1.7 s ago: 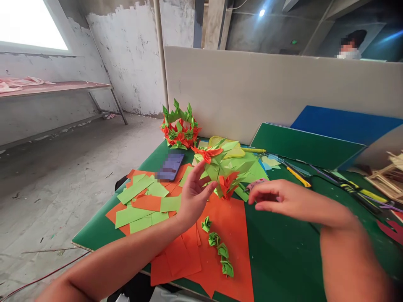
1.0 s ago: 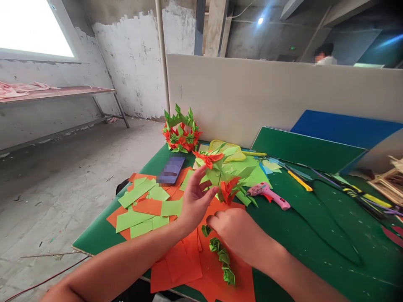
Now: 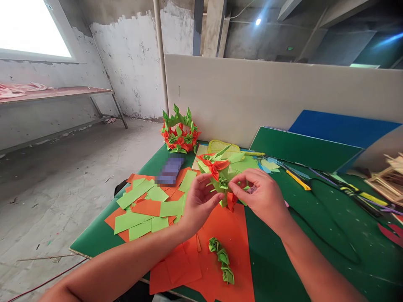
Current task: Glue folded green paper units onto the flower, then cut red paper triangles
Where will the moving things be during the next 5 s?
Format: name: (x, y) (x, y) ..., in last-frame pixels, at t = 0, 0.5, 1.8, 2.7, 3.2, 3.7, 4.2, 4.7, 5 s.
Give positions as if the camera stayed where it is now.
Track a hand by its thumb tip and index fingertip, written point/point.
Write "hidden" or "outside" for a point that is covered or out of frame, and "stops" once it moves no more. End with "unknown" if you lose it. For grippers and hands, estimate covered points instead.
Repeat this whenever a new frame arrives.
folded green paper rose: (224, 185) (220, 188) (221, 189) (221, 189) (221, 189) (222, 190) (221, 190) (211, 169) (210, 168)
left hand: (225, 194)/(213, 177) (220, 190)/(208, 181) (221, 190)/(208, 183) (221, 191)/(207, 184) (222, 191)/(208, 183) (222, 191)/(209, 184) (221, 191)/(208, 184) (210, 178)/(199, 171) (209, 178)/(199, 171)
right hand: (233, 183)/(234, 188) (229, 186)/(230, 192) (229, 187)/(230, 191) (229, 187)/(231, 193) (228, 187)/(231, 193) (229, 187)/(231, 193) (228, 187)/(230, 193) (249, 174)/(237, 162) (247, 179)/(235, 160)

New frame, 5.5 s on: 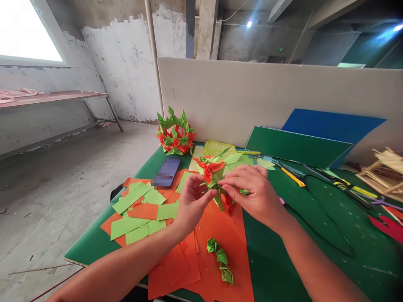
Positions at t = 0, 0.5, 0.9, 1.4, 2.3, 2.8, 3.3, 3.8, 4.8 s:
pink hot glue gun: (281, 201) (281, 201) (281, 201) (281, 201) (281, 201) (281, 201) (281, 201) (281, 201) (262, 190)
folded green paper rose: (216, 186) (220, 189) (226, 193) (220, 188) (225, 194) (225, 197) (224, 182) (208, 167) hidden
left hand: (218, 191)/(205, 183) (219, 193)/(208, 185) (224, 198)/(213, 186) (219, 193)/(207, 183) (222, 195)/(221, 188) (226, 197)/(224, 193) (216, 187)/(212, 181) (201, 173)/(202, 169) (209, 180)/(202, 173)
right hand: (223, 187)/(220, 186) (228, 186)/(224, 189) (239, 185)/(228, 191) (226, 190)/(230, 189) (233, 186)/(234, 197) (233, 190)/(233, 200) (236, 180)/(229, 176) (243, 177)/(237, 169) (265, 197)/(266, 193)

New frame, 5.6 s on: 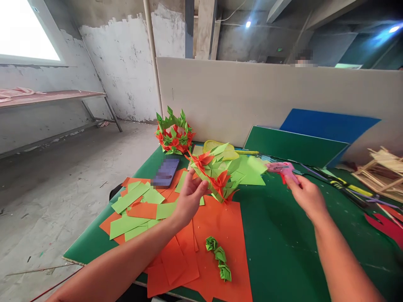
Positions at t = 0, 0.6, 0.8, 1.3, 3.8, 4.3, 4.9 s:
pink hot glue gun: (283, 170) (263, 197) (271, 185) (256, 181) (257, 171) (257, 171) (270, 163)
flat green paper piece: (257, 165) (249, 211) (254, 193) (229, 223) stops
left hand: (210, 181)/(201, 170) (210, 180)/(202, 170) (217, 188)/(202, 167) (225, 197)/(213, 176) (220, 198)/(218, 184) (221, 197)/(217, 183) (217, 195)/(213, 179)
right hand: (285, 177)/(285, 181) (271, 196)/(270, 204) (275, 187)/(266, 191) (259, 189)/(254, 188) (266, 175)/(263, 175) (262, 173)/(264, 171) (267, 170)/(265, 175)

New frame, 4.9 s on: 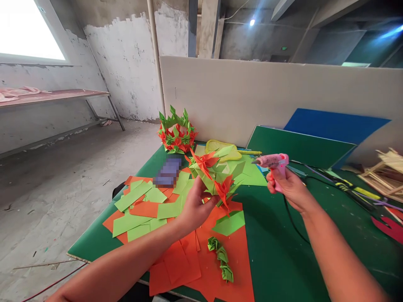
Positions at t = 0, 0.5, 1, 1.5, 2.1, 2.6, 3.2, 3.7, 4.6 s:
green and orange paper flower crown: (215, 174) (213, 176) (214, 174) (214, 175) (217, 177) (222, 185) (223, 186) (222, 186) (219, 186)
pink hot glue gun: (275, 164) (255, 197) (260, 198) stops
folded green paper rose: (213, 244) (213, 244) (213, 244) (213, 244) (215, 243) (252, 182) (235, 180) (231, 183) (226, 189)
flat green paper piece: (229, 223) (229, 223) (214, 225) (314, 162) (296, 168) stops
left hand: (220, 195)/(216, 179) (215, 186)/(208, 163) (217, 186)/(209, 163) (216, 187)/(208, 165) (216, 190)/(211, 168) (215, 198)/(217, 171) (216, 202)/(222, 174) (219, 195)/(222, 177) (230, 200)/(221, 182)
right hand: (271, 170)/(268, 175) (256, 196)/(265, 198) (234, 217)/(227, 216) (300, 167)/(284, 164) (220, 241)/(214, 244) (255, 185)/(253, 179) (239, 179)/(238, 178) (234, 182)/(233, 182) (232, 189)/(229, 193)

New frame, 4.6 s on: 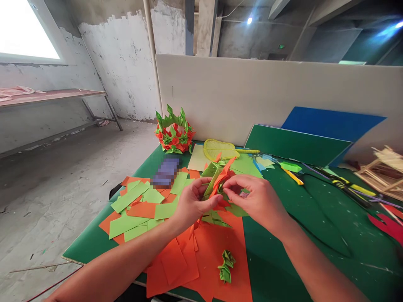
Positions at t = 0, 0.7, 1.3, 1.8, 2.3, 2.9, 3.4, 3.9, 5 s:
green and orange paper flower crown: (215, 186) (216, 186) (217, 186) (217, 186) (217, 186) (218, 186) (219, 184) (217, 174) (212, 168)
pink hot glue gun: (255, 198) (255, 198) (255, 198) (255, 198) (255, 198) (255, 198) (255, 198) (255, 198) (273, 162)
folded green paper rose: (222, 189) (221, 191) (221, 191) (221, 191) hidden hidden (228, 178) hidden hidden
left hand: (226, 200)/(217, 182) (221, 193)/(220, 182) (222, 193)/(220, 184) (223, 194)/(221, 186) (224, 194)/(220, 186) (224, 196)/(219, 187) (215, 190)/(216, 167) (211, 182)/(209, 169) (206, 180)/(199, 155)
right hand: (228, 189)/(225, 193) (228, 191)/(221, 195) (229, 191)/(224, 196) (228, 192)/(223, 196) (228, 194)/(221, 197) (230, 194)/(220, 195) (241, 178)/(232, 174) (258, 185)/(256, 181) (276, 174)/(278, 171)

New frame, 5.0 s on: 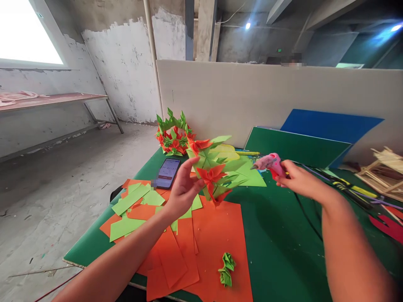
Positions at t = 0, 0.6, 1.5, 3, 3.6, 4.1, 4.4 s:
green and orange paper flower crown: (212, 170) (220, 195) (220, 195) (218, 193) stops
pink hot glue gun: (271, 164) (257, 157) (248, 158) (261, 172) (261, 186) stops
left hand: (206, 182)/(199, 158) (216, 194)/(213, 172) (215, 191)/(213, 171) (215, 189)/(212, 168) stops
right hand: (276, 176)/(278, 173) (254, 172)/(264, 162) (256, 165)/(256, 158) (260, 182)/(266, 180) (263, 192)/(269, 192) (251, 255)/(243, 266) unknown

